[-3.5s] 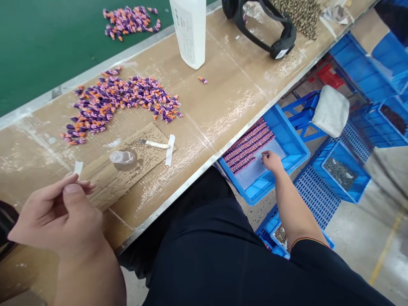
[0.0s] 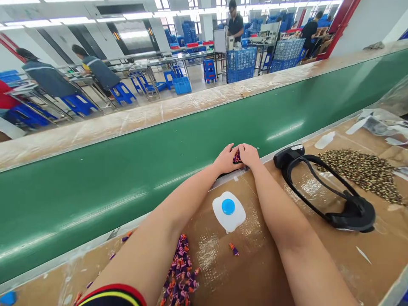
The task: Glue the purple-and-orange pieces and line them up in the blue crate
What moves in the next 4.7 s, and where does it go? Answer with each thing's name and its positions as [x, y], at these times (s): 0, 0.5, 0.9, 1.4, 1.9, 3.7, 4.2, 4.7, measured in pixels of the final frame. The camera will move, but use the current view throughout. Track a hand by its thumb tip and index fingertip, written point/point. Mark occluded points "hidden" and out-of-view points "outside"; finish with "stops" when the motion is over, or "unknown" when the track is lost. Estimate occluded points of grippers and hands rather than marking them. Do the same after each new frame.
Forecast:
bunch of purple-and-orange pieces: [237, 157] [242, 152] [247, 150] [245, 152] [182, 190] [143, 283] [143, 286] hidden
small handful of purple-and-orange pieces: hidden hidden hidden hidden [231, 150] hidden hidden [285, 171]
left hand: [243, 166]/[240, 145] [248, 164]/[248, 144] [250, 153]/[252, 150] [245, 154]/[242, 155] [184, 190]/[186, 189] [140, 284]/[145, 282] [140, 285]/[143, 284] [153, 261]/[154, 257]
right hand: [241, 144]/[237, 149] [244, 137]/[243, 138] unknown

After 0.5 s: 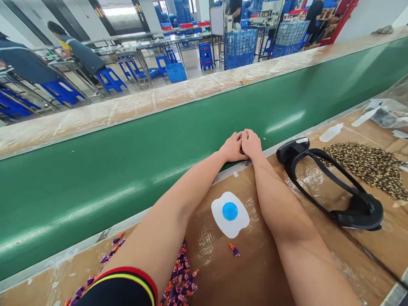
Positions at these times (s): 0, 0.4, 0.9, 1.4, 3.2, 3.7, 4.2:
bunch of purple-and-orange pieces: [242, 146] [248, 144] [245, 147] [177, 189] [136, 290] [135, 292] hidden
small handful of purple-and-orange pieces: hidden hidden hidden [229, 144] hidden hidden [300, 173]
left hand: [248, 159]/[247, 137] [250, 147]/[252, 144] [244, 148]/[241, 149] [179, 189]/[181, 187] [130, 294]/[136, 292] [131, 294]/[135, 292] [146, 266]/[148, 261]

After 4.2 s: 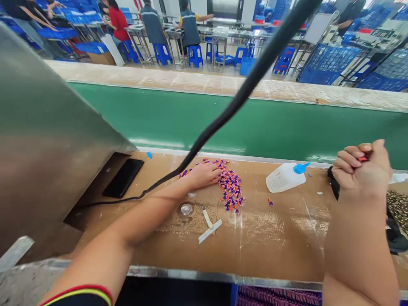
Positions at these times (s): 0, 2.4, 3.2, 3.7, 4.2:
purple-and-orange piece: hidden [242, 206] [187, 212] [182, 221] [167, 239]
small pink part: hidden hidden hidden [141, 243] [156, 239]
right hand: [362, 137]/[358, 154] [243, 220]/[241, 209] [188, 212]/[186, 211] [180, 224]/[183, 220] [167, 244]/[168, 239]

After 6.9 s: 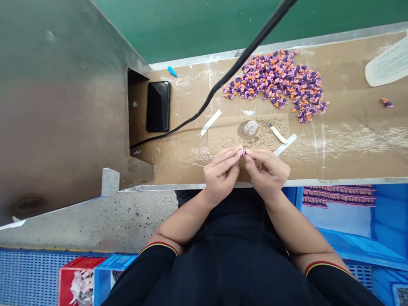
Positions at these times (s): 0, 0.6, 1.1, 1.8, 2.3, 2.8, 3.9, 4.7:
purple-and-orange piece: [244, 152] [245, 152] [250, 153] [291, 163] [316, 169] [346, 209] [330, 205] [331, 205]
left hand: [238, 162]/[247, 152] [237, 161]/[248, 153] [242, 163]/[253, 154] [242, 165]/[253, 159] [244, 163]/[253, 158] [256, 168]/[272, 165] [254, 165]/[268, 161] [256, 166]/[270, 162]
right hand: [246, 155]/[242, 155] [247, 156]/[243, 155] [254, 157]/[250, 154] [290, 160]/[278, 164] [316, 171]/[315, 169] [340, 207]/[342, 210] [330, 209]/[324, 203] [332, 210]/[326, 203]

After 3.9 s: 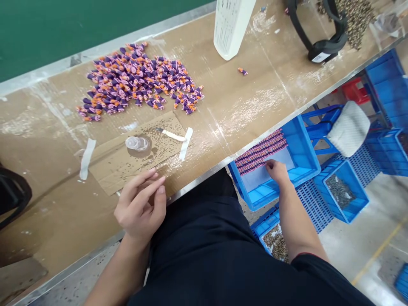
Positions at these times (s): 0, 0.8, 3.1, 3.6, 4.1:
purple-and-orange piece: hidden hidden [142, 116] [130, 149] [136, 149]
right hand: [267, 166]/[263, 164] [268, 166]/[264, 163] [145, 119]/[151, 117] [130, 147]/[135, 149] [133, 148]/[140, 149]

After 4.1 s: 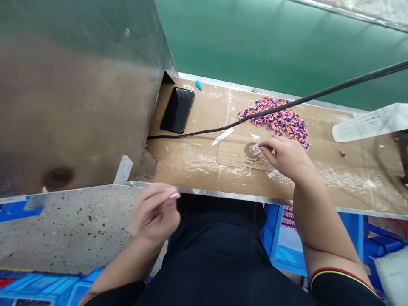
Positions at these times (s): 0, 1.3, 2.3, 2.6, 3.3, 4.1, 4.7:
purple-and-orange piece: [258, 149] [254, 166] [253, 168] [263, 170] [248, 170] stops
small pink part: [175, 196] [247, 166] [247, 164] [253, 166] [245, 167] [247, 170] [248, 171]
left hand: [172, 197]/[165, 199] [254, 168]/[249, 170] [245, 167]/[247, 166] [247, 177]/[259, 171] [247, 167]/[241, 168] [245, 170]/[245, 171] [244, 178]/[252, 172]
right hand: [261, 148]/[258, 150] [257, 166]/[256, 167] [253, 173]/[254, 168] [263, 171]/[259, 170] [250, 173]/[248, 172] [247, 174]/[247, 173] [249, 176]/[249, 174]

